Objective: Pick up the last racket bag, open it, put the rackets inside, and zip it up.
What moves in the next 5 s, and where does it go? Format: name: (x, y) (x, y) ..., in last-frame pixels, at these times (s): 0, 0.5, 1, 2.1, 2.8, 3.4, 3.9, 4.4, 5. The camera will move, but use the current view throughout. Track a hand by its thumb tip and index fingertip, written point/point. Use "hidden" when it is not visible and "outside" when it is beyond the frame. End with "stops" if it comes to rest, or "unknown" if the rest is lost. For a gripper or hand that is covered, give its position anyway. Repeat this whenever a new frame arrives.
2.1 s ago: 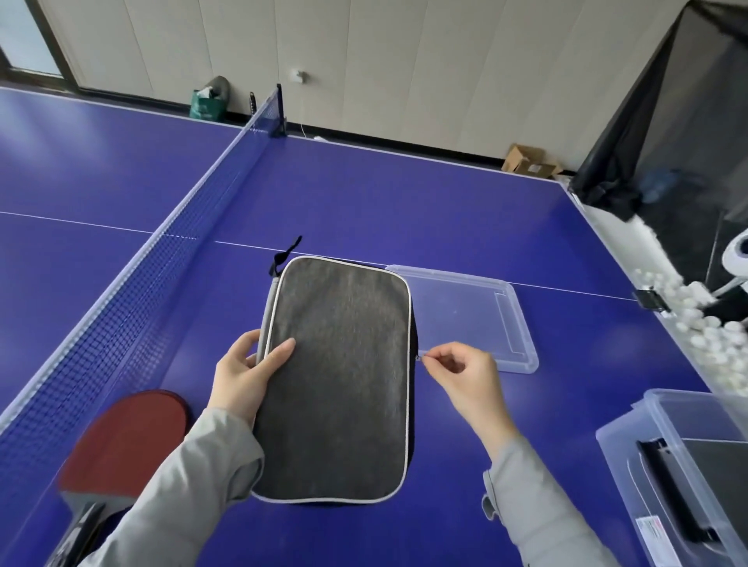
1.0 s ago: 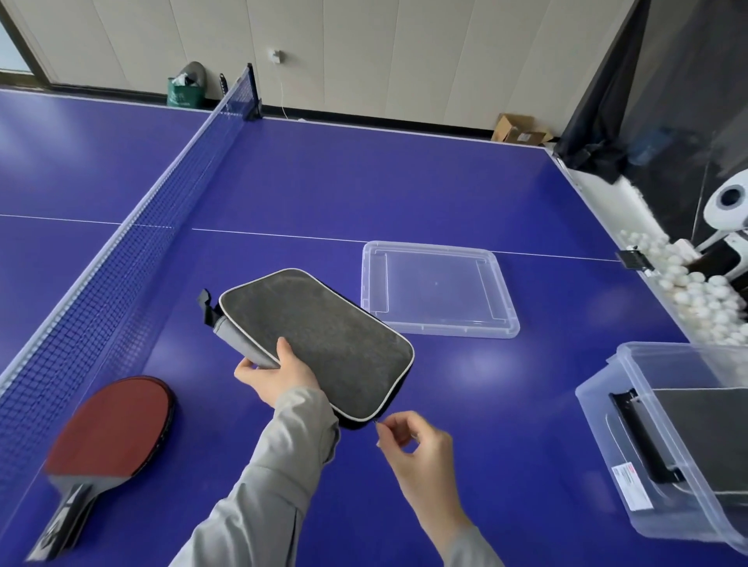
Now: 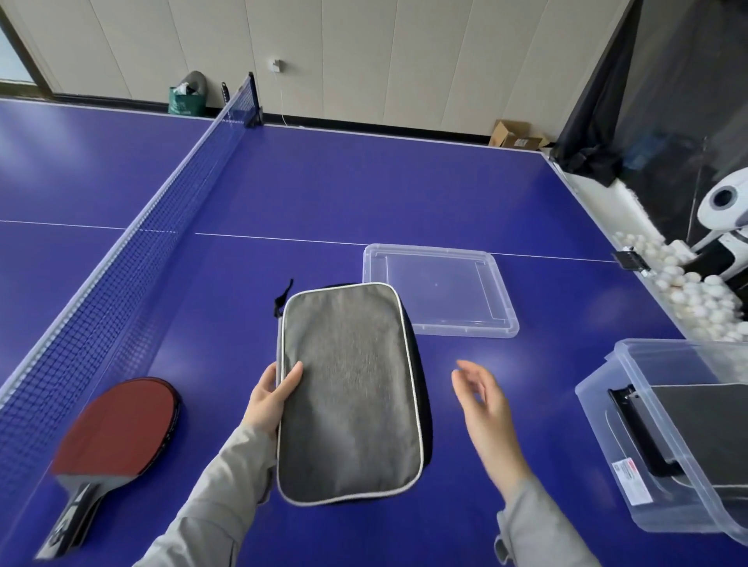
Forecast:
gray zippered racket bag: (353, 393) (387, 401) (383, 417) (390, 427) (390, 432) (386, 444) stops
left hand: (306, 364)/(305, 364) (346, 380)/(326, 363) (396, 393)/(395, 368) (382, 396)/(389, 386) (320, 402)/(314, 388) (297, 454)/(286, 413) (370, 462)/(337, 435) (360, 470)/(332, 427) (278, 478)/(263, 451)
right hand: (453, 374)/(451, 365) (415, 409)/(419, 379) (387, 421)/(383, 389) (395, 425)/(393, 387) (462, 426)/(444, 401) (478, 461)/(475, 430) (419, 473)/(427, 428) (423, 474)/(430, 435) (431, 459)/(451, 450)

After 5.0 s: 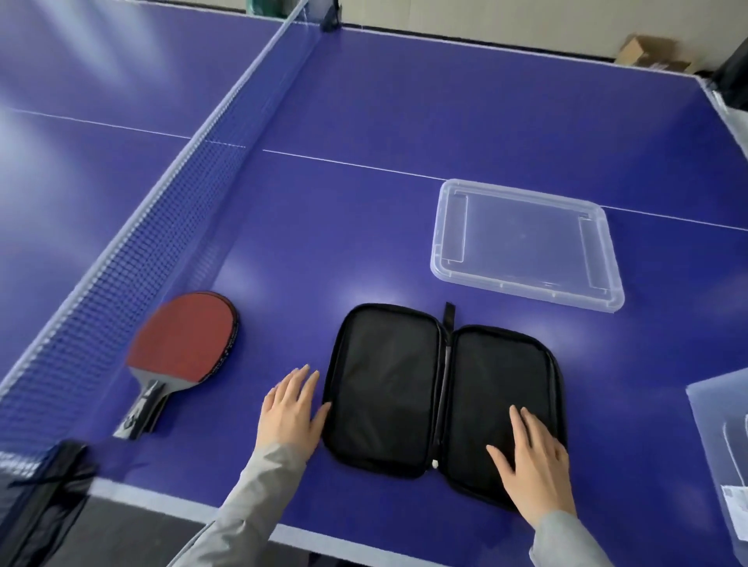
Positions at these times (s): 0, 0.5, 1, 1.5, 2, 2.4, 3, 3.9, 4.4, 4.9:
pair of red table tennis rackets: (179, 348) (182, 349) (183, 350) (221, 338) (386, 357) (483, 399) (502, 391) stops
left hand: (324, 414)/(312, 385) (173, 413)/(129, 400) (169, 408)/(144, 405) (206, 401)/(187, 400) (376, 423)/(354, 415) (483, 466)/(459, 460) (512, 455)/(489, 456) (514, 448)/(482, 440) (395, 421)/(365, 402) (335, 424)/(325, 400)
right hand: (492, 433)/(513, 425) (483, 455)/(507, 418) (476, 439)/(505, 406) (481, 443)/(509, 411) (518, 445)/(541, 409) (542, 471)/(555, 429) (545, 478)/(554, 433) (544, 478)/(555, 434) (547, 478)/(564, 438) (550, 482)/(568, 446)

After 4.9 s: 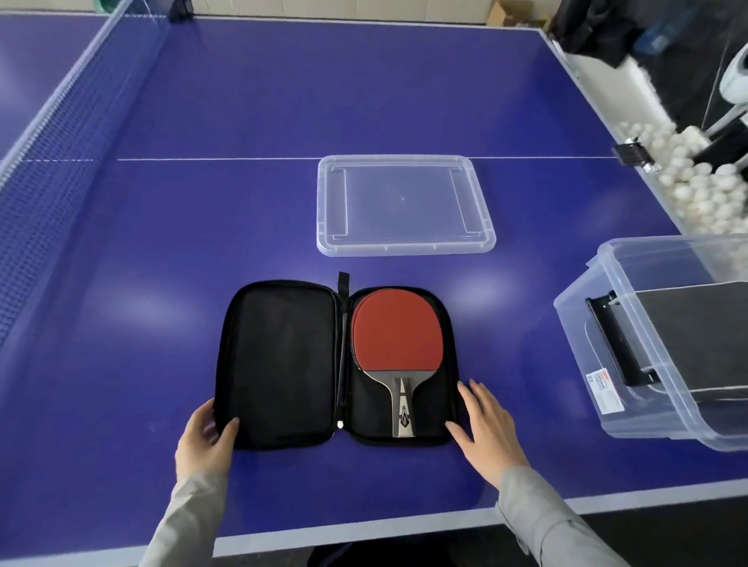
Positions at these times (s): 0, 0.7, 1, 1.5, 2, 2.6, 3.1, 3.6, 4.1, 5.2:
gray zippered racket bag: (339, 365) (388, 355) (396, 354) (400, 364) (407, 367) (417, 362) (359, 306) (336, 303) (327, 302) (367, 327)
left hand: (233, 422)/(220, 402) (423, 452)/(419, 412) (368, 402)/(358, 383) (371, 352)/(344, 348) (395, 357)/(366, 353) (409, 356)/(385, 353) (360, 312)/(333, 332) (333, 311)/(305, 339) (321, 305)/(296, 331) (336, 336)/(317, 295)
right hand: (449, 415)/(461, 378) (420, 361)/(438, 333) (434, 363)/(446, 333) (445, 375)/(458, 351) (461, 374)/(460, 347) (480, 368)/(489, 343) (416, 384)/(439, 379) (406, 379)/(414, 375) (418, 381)/(423, 383) (452, 279)/(453, 278)

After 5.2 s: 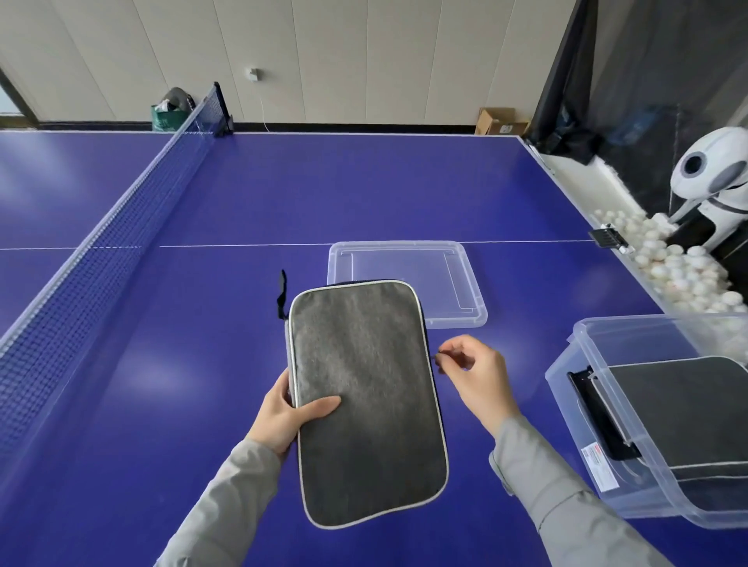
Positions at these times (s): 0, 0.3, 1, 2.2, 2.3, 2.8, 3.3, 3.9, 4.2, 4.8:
gray zippered racket bag: (367, 400) (360, 416) (341, 442) (323, 342) (324, 347) (343, 355) (390, 383) (619, 430) outside outside
left hand: (339, 407)/(324, 371) (336, 428)/(329, 376) (329, 440)/(337, 394) (319, 363)/(300, 358) (326, 370)/(306, 362) (328, 398)/(321, 388) (312, 364)/(309, 328) (504, 420)/(478, 350) (704, 477)/(640, 388) (737, 404)/(677, 352)
right hand: (440, 357)/(440, 357) (449, 345)/(450, 343) (417, 353)/(414, 350) (411, 378)/(436, 354) (402, 371)/(430, 346) (410, 381)/(438, 353) (471, 402)/(495, 364) (724, 454)/(731, 405) outside outside

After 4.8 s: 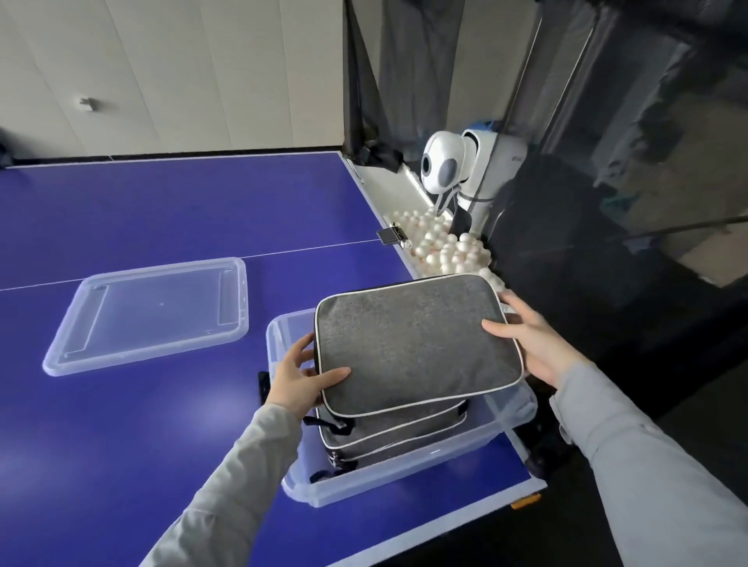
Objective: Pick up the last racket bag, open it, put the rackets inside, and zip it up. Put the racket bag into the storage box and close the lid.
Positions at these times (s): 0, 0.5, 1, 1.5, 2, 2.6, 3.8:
gray zippered racket bag: (416, 344) (394, 361) (398, 372) (396, 374) (390, 372) stops
left hand: (347, 371)/(320, 333) (351, 390)/(316, 364) (353, 407)/(315, 381) (349, 401)/(309, 387) (335, 370)/(313, 336) (141, 350)/(98, 326) (93, 342)/(58, 342)
right hand: (480, 325)/(483, 294) (441, 342)/(444, 318) (441, 353)/(442, 330) (437, 353)/(442, 332) (405, 331)/(404, 302) (270, 306)/(278, 275) (228, 317)/(251, 307)

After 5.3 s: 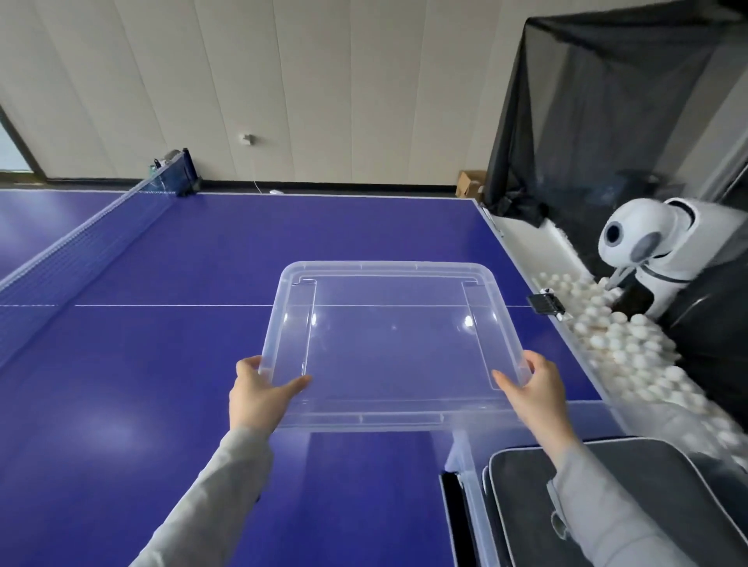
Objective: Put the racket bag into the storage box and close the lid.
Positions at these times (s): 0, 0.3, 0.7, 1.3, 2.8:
clear plastic box lid: (393, 344) (505, 397) (622, 491) (650, 538) (634, 536)
left hand: (308, 375)/(263, 358) (418, 439)/(358, 420) (533, 555)/(454, 522) outside (524, 537)/(469, 533)
right hand: (495, 372)/(522, 353) (620, 421)/(641, 399) outside outside (744, 528)/outside

